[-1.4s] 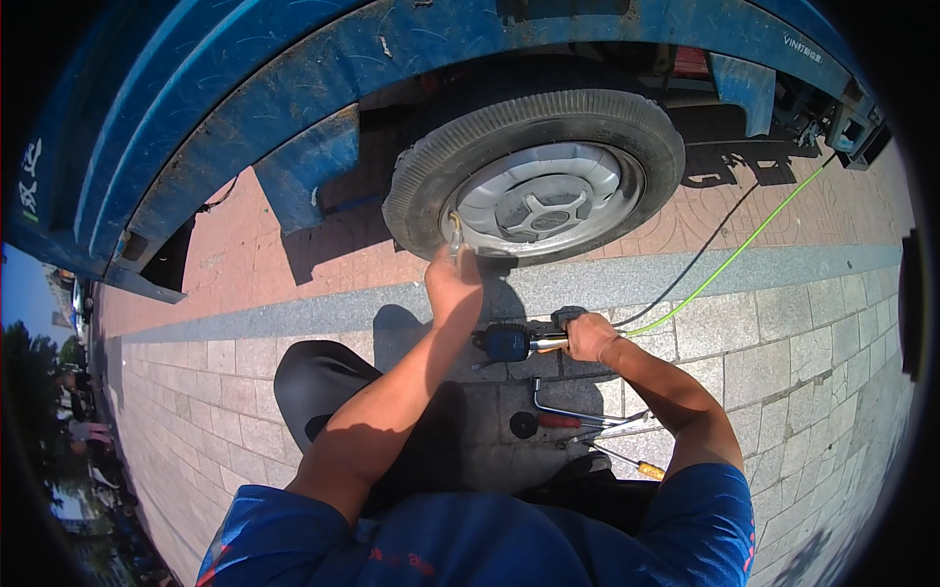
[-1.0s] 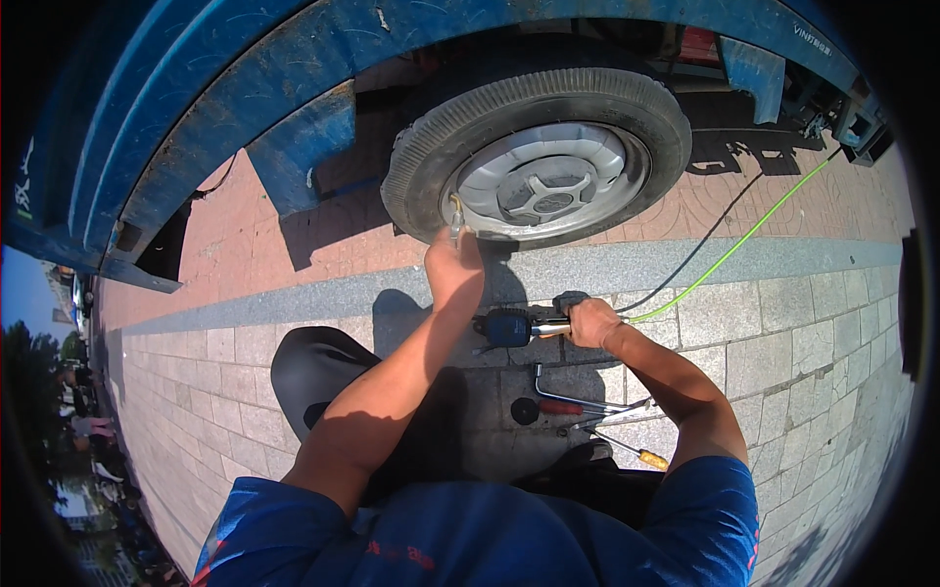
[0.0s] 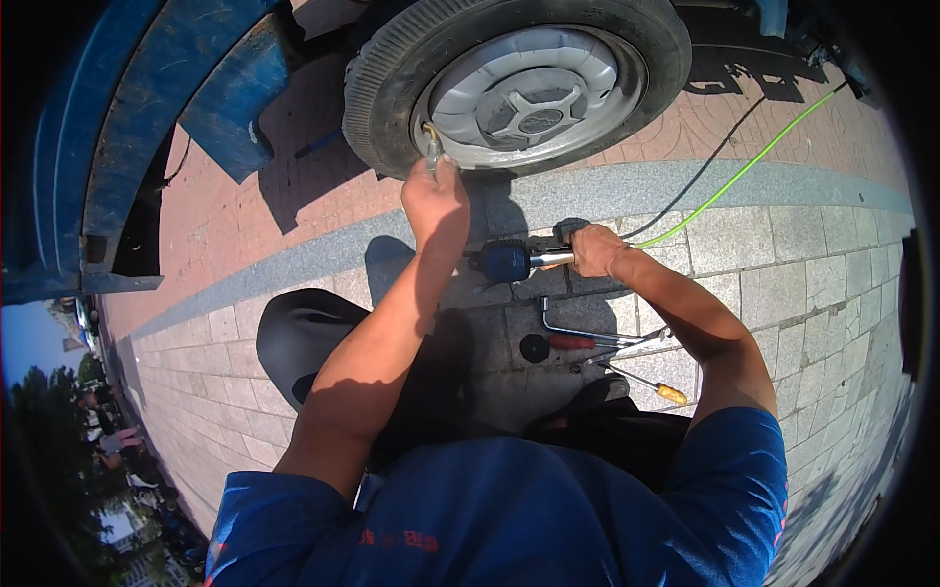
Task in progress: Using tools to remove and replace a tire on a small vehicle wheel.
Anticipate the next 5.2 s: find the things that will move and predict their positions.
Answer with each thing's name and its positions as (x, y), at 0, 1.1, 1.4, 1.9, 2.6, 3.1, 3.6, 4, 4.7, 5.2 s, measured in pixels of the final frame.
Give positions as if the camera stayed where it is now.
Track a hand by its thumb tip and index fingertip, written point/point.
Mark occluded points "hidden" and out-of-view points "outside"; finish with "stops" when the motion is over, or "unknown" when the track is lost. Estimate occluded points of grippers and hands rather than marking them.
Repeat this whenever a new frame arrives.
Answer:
left hand: (445, 161)/(450, 171) (441, 159)/(446, 168) (441, 158)/(448, 174) (442, 157)/(451, 170) (442, 160)/(449, 175) (455, 194)/(431, 196) (521, 286)/(517, 287) (523, 275)/(520, 271) (523, 278)/(522, 273) (467, 229)/(424, 223)

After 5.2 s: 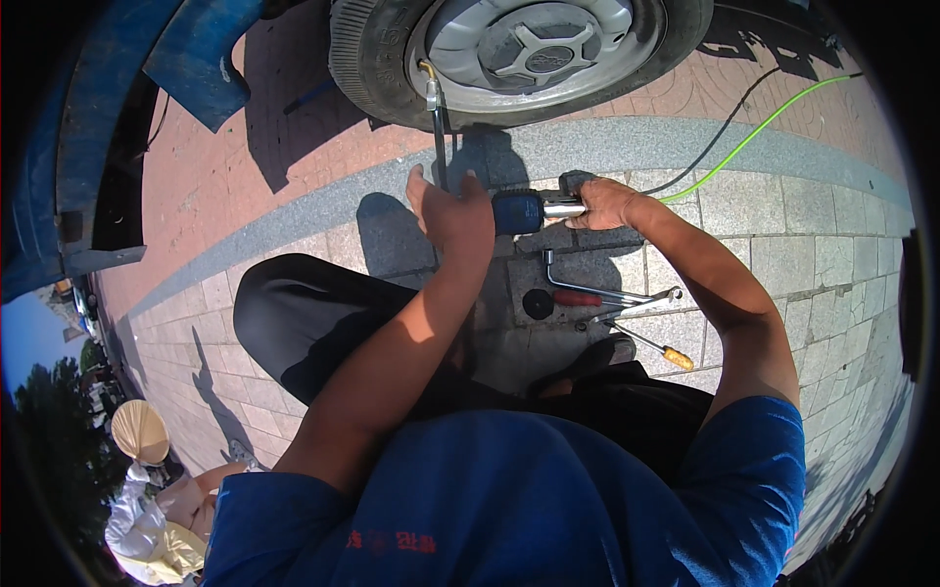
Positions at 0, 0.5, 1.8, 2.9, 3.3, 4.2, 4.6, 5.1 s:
left hand: (468, 176)/(421, 170) (446, 115)/(451, 122) stops

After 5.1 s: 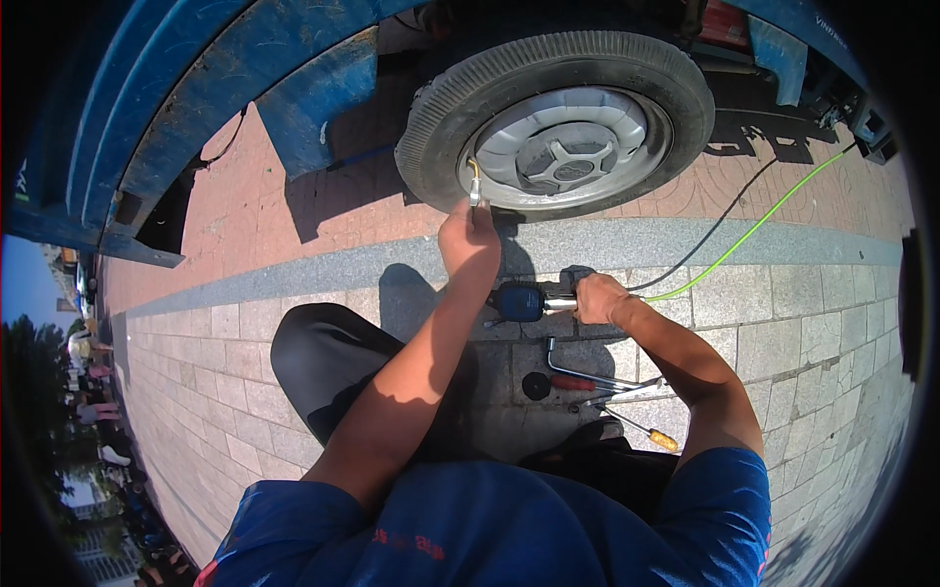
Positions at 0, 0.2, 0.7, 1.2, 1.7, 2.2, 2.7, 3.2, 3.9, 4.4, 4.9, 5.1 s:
left hand: (482, 207)/(487, 209) (481, 207)/(487, 207) (482, 208)/(486, 207) (481, 209)/(485, 207) (483, 208)/(486, 206) (482, 205)/(487, 211) (479, 202)/(480, 213) (479, 200)/(482, 215) (485, 197)/(488, 204) (475, 193)/(491, 205) (480, 192)/(493, 199) (466, 198)/(463, 198)

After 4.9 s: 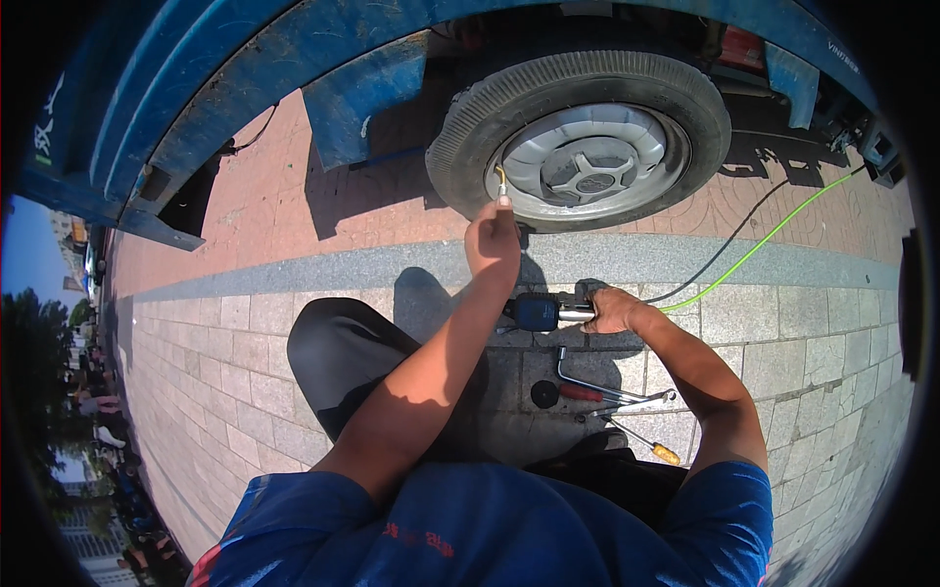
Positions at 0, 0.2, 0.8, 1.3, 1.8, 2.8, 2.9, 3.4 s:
left hand: (500, 200)/(512, 207) (487, 204)/(483, 205) (442, 92)/(433, 73) (425, 104)/(422, 71) (429, 95)/(433, 74) (498, 189)/(486, 216) (507, 184)/(506, 209) (506, 192)/(506, 207)

